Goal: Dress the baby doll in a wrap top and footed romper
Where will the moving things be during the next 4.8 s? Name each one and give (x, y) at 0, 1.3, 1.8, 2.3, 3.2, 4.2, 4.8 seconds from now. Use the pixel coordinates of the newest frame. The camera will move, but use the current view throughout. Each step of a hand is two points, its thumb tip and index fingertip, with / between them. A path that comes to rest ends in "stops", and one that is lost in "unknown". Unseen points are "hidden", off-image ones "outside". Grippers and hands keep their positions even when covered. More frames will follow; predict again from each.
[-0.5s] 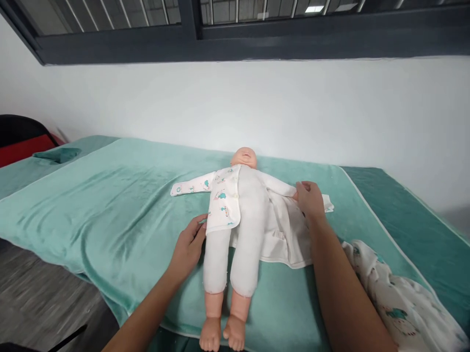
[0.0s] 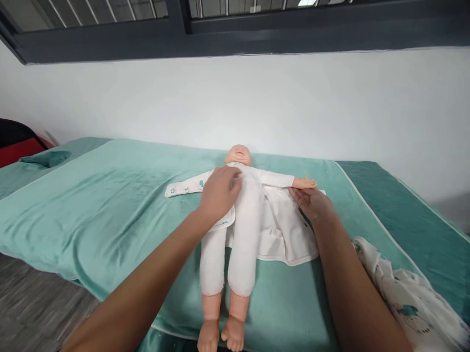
white printed wrap top: (270, 215) hidden (265, 210) (243, 197) (241, 199) (243, 202) (240, 198)
left hand: (238, 178)/(241, 175) (273, 189)/(275, 182) (281, 187)/(281, 179) unknown

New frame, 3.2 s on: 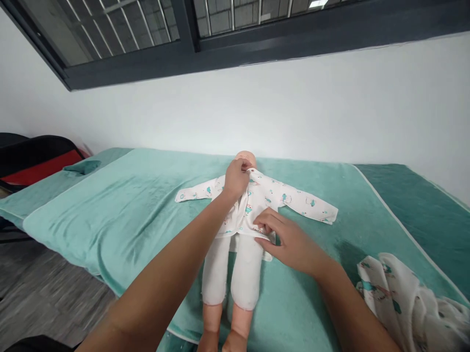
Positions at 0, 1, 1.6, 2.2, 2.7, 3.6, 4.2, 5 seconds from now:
baby doll: (238, 223) (238, 223) (235, 223) (245, 212) (249, 208) (243, 208) stops
white printed wrap top: (246, 205) (249, 208) (247, 204) (251, 196) (256, 193) (255, 192) (249, 191) (243, 199)
left hand: (246, 172)/(251, 166) (240, 205)/(250, 199) (211, 207)/(213, 198) (231, 189)/(230, 179) (232, 184)/(234, 182) (225, 183)/(227, 186) (228, 186)/(226, 186) (223, 204)/(223, 202)
right hand: (259, 238)/(253, 231) (327, 204)/(328, 199) (307, 198)/(303, 196) (277, 197)/(280, 189) (297, 193)/(302, 189) (292, 194)/(307, 183) (270, 210)/(263, 208) (297, 277)/(293, 253)

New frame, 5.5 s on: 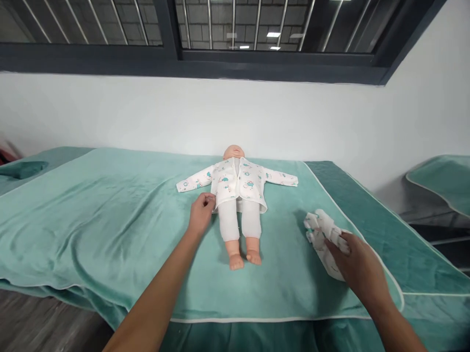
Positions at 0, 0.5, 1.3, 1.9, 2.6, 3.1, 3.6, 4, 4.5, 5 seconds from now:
white printed baby pants: (328, 242) (215, 258) (227, 233) (231, 211) (242, 215) (236, 230) (234, 227) (234, 229) (245, 269) (245, 267)
right hand: (326, 237)/(333, 239) (246, 245)/(229, 251) (251, 166)/(248, 165) (259, 69)/(272, 108) (266, 127)/(241, 149) (248, 150)/(235, 157) (240, 170)/(226, 177) (241, 200)/(230, 197) (258, 247)/(253, 241) (262, 244)/(255, 238)

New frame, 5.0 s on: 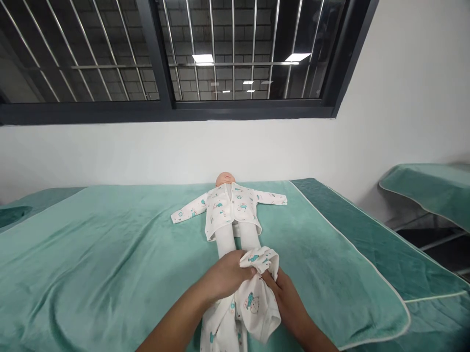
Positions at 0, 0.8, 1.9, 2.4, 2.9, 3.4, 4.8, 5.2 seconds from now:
white printed baby pants: (246, 297) (235, 266) (228, 258) (226, 259) (231, 260) (235, 260) (243, 277) (238, 289)
left hand: (261, 270)/(264, 268) (247, 226)/(248, 223) (238, 222)/(236, 222) (228, 213)/(230, 215) (233, 228)/(235, 223) (235, 230)/(237, 227) (237, 273)/(237, 263) (221, 297)/(221, 295)
right hand: (259, 265)/(252, 261) (262, 229)/(263, 233) (228, 224)/(228, 223) (224, 239)/(228, 238) (230, 219)/(230, 216) unknown

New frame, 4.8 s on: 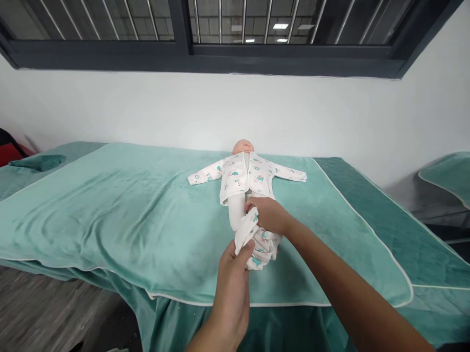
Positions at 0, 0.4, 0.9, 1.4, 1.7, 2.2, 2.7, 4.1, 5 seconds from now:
white printed baby pants: (256, 241) (249, 248) (247, 237) (239, 238) (233, 224) (242, 217) (241, 215) (249, 223) (249, 223)
left hand: (257, 237)/(254, 228) (237, 253)/(236, 251) (228, 228)/(229, 229) (222, 206)/(223, 210) (226, 194)/(227, 196) (225, 193)/(224, 194) (224, 209)/(222, 219) (201, 177)/(201, 180) (217, 195)/(219, 192)
right hand: (253, 214)/(247, 212) (249, 225)/(250, 222) (246, 222)/(244, 218) (246, 225)/(245, 220) (242, 222)/(242, 217) (248, 201)/(243, 202) (248, 201)/(247, 203) (301, 186)/(304, 183) (280, 205)/(280, 207)

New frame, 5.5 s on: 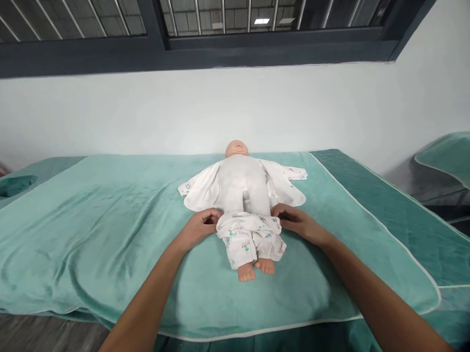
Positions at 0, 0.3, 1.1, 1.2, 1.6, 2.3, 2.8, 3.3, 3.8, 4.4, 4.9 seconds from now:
white printed baby pants: (250, 238) (248, 238) (246, 231) (246, 228) (245, 225) (247, 226) (250, 221) (245, 222) (246, 217) (246, 222) (242, 215)
left hand: (224, 225)/(222, 223) (220, 224)/(217, 224) (210, 212)/(212, 210) (210, 210)/(210, 211) (216, 208)/(217, 206) (222, 226)/(227, 218) (233, 218)/(236, 204) (221, 200)/(214, 197) (225, 190)/(218, 188) (226, 194)/(220, 191) (223, 169)/(214, 175)
right hand: (277, 219)/(276, 220) (278, 221)/(277, 221) (273, 210)/(276, 212) (276, 203)/(279, 206) (267, 209)/(267, 202) (257, 200)/(255, 197) (261, 196)/(261, 194) (270, 191)/(269, 182) (265, 179)/(263, 179) (263, 184)/(264, 180) (262, 174)/(262, 180)

